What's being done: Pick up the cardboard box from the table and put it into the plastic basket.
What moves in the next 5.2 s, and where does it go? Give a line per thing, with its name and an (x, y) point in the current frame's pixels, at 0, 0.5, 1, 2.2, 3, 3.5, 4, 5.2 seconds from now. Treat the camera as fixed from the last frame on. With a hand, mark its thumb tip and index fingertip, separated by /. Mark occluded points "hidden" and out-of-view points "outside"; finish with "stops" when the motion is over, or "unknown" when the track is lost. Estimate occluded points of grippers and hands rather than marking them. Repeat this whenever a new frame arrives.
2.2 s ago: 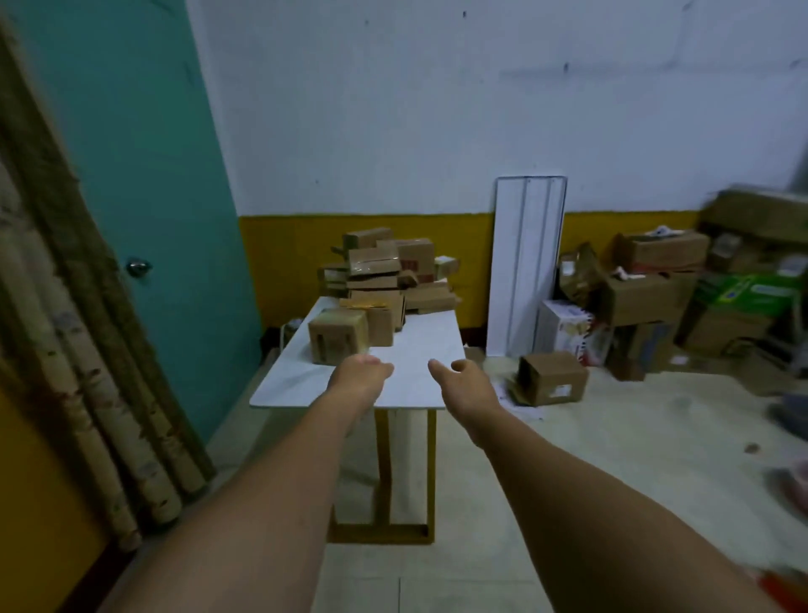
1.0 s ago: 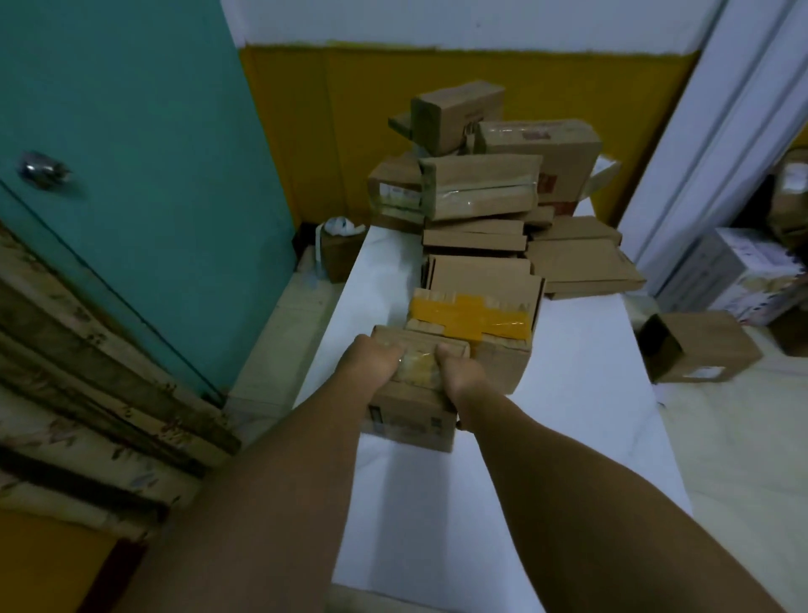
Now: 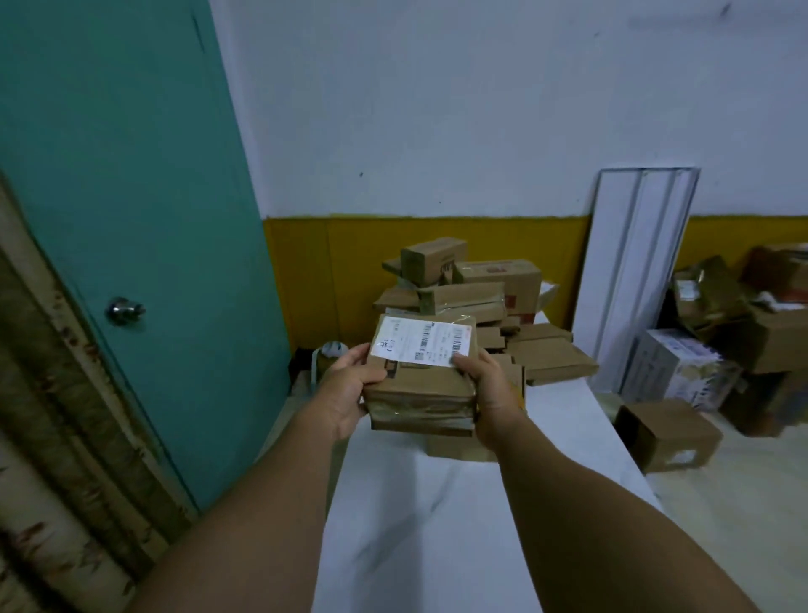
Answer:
small cardboard box with clear tape: (420, 374) (467, 379) (464, 344) (464, 313) (425, 297) (390, 336) outside hidden
left hand: (387, 378)/(381, 347) (431, 343)/(439, 357) (440, 334)/(420, 321) (398, 291)/(445, 299) (375, 268)/(398, 278) (332, 314)/(347, 316) outside unknown
right hand: (449, 359)/(449, 347) (501, 357)/(486, 335) (529, 317)/(508, 333) (523, 290)/(488, 296) (459, 286)/(448, 281) (414, 318)/(401, 313) outside unknown

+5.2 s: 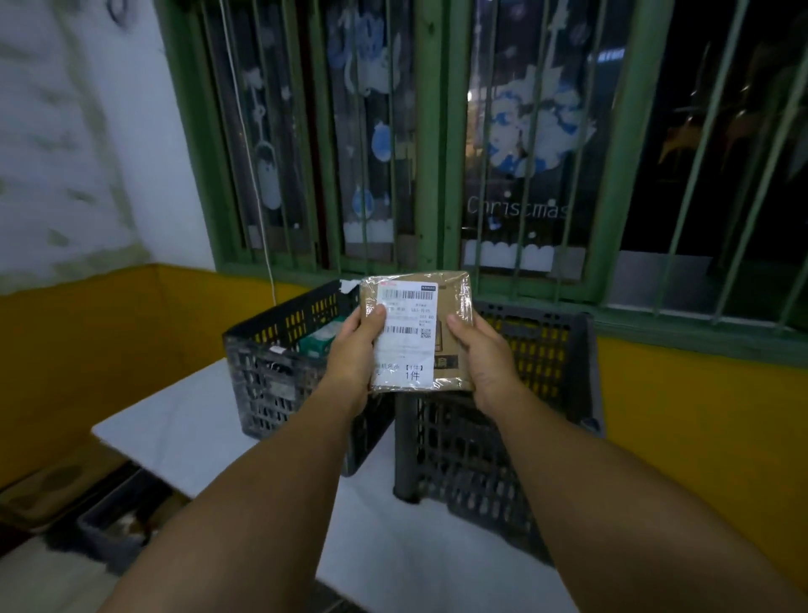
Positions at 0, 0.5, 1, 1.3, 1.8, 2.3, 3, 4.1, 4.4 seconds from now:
small cardboard box with clear tape: (418, 332) (510, 324) (528, 364) (532, 372) (528, 376) (522, 361) hidden hidden hidden
left hand: (384, 311)/(385, 307) (502, 319)/(499, 311) (520, 352)/(516, 361) (524, 358)/(510, 366) (519, 364)/(506, 363) (510, 326)/(506, 338) outside unknown
right hand: (446, 319)/(442, 309) (526, 316)/(526, 315) (542, 359)/(547, 374) (537, 371)/(545, 381) (536, 366)/(552, 382) (531, 332)/(545, 345) outside unknown

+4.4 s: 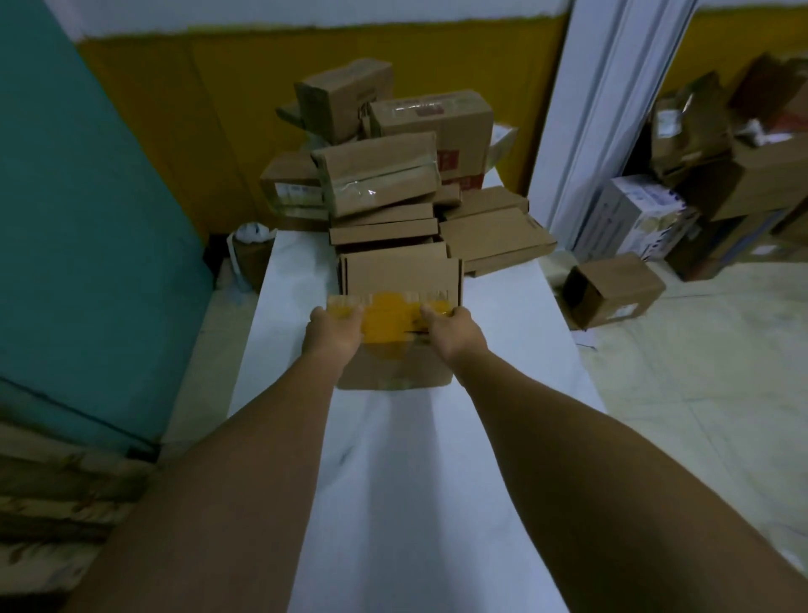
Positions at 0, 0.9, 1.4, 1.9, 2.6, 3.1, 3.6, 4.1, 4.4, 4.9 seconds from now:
cardboard box with yellow tape: (393, 341) (462, 381) (520, 289) (468, 263) (410, 243) (430, 220) (436, 256) (483, 222) (540, 211) (541, 224)
left hand: (356, 301)/(325, 309) (410, 381)/(419, 379) (491, 348)/(449, 290) (429, 351)/(367, 261) (366, 237)/(347, 210) (354, 199)/(368, 178) (376, 249)/(383, 232) (447, 220)/(443, 210) (524, 225)/(497, 220) (551, 273)/(445, 190)
right hand: (426, 303)/(439, 317) (552, 366)/(534, 343) (650, 286)/(650, 262) (566, 267)/(561, 248) (487, 242)/(469, 231) (493, 181)/(498, 194) (506, 223)/(483, 219) (564, 181)/(538, 183) (633, 169)/(602, 176) (663, 143)/(715, 105)

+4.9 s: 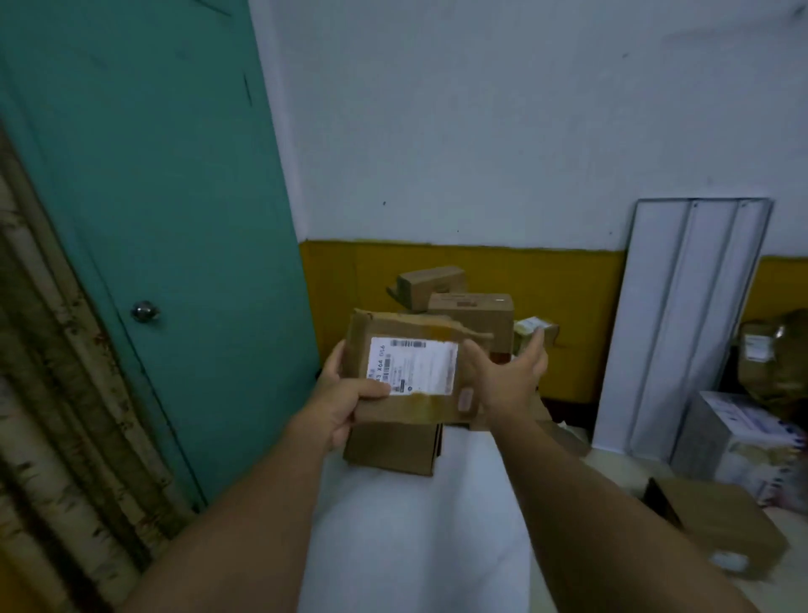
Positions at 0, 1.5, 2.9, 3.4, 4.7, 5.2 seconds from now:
cardboard box with yellow tape: (414, 370) (204, 459) hidden hidden hidden hidden
left hand: (392, 392)/(360, 341) (185, 436)/(188, 424) unknown
right hand: (468, 340)/(532, 327) (258, 405)/(248, 409) unknown

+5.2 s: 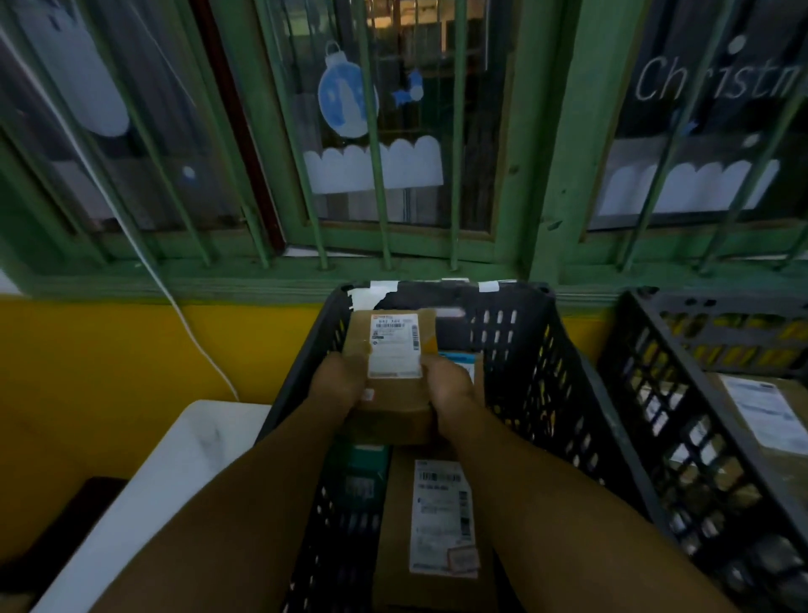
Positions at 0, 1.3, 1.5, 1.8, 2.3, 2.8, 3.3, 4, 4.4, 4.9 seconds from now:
cardboard box with yellow tape: (390, 373) (368, 416) (368, 416) hidden hidden hidden hidden hidden hidden hidden
left hand: (368, 376)/(351, 370) (379, 349)/(370, 347) (538, 333)/(518, 313) outside unknown
right hand: (417, 358)/(410, 366) (450, 343)/(440, 359) (606, 350)/(594, 347) unknown

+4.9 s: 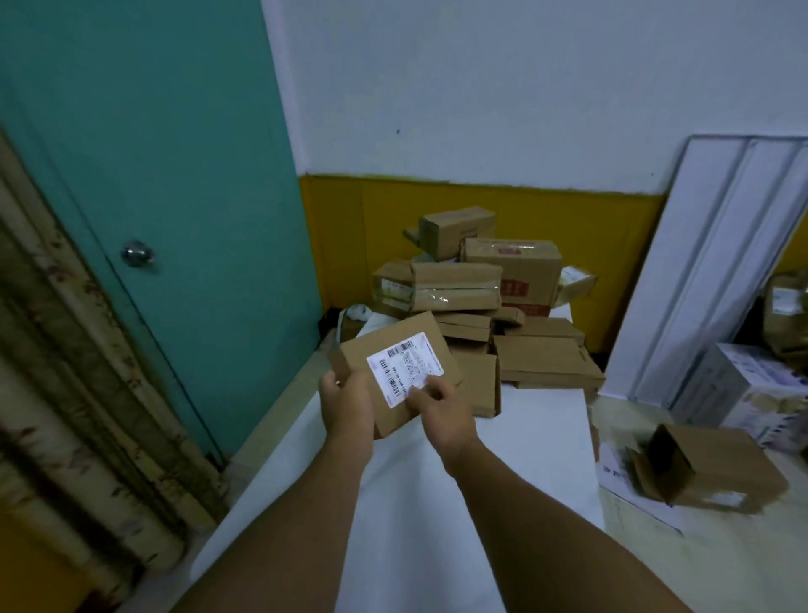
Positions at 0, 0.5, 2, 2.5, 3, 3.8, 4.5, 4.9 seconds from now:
flat cardboard mailer box: (396, 372) (449, 343) (469, 355) (486, 308) (497, 291) (151, 472) hidden hidden
left hand: (362, 376)/(354, 364) (407, 340)/(379, 338) (464, 307)/(454, 313) (451, 273)/(457, 278) (478, 328)/(465, 317) (37, 533)/(71, 521) unknown
right hand: (409, 388)/(417, 379) (509, 343)/(535, 331) (534, 312)/(553, 293) (547, 296)/(536, 290) (556, 293)/(537, 285) (153, 479)/(153, 472) unknown

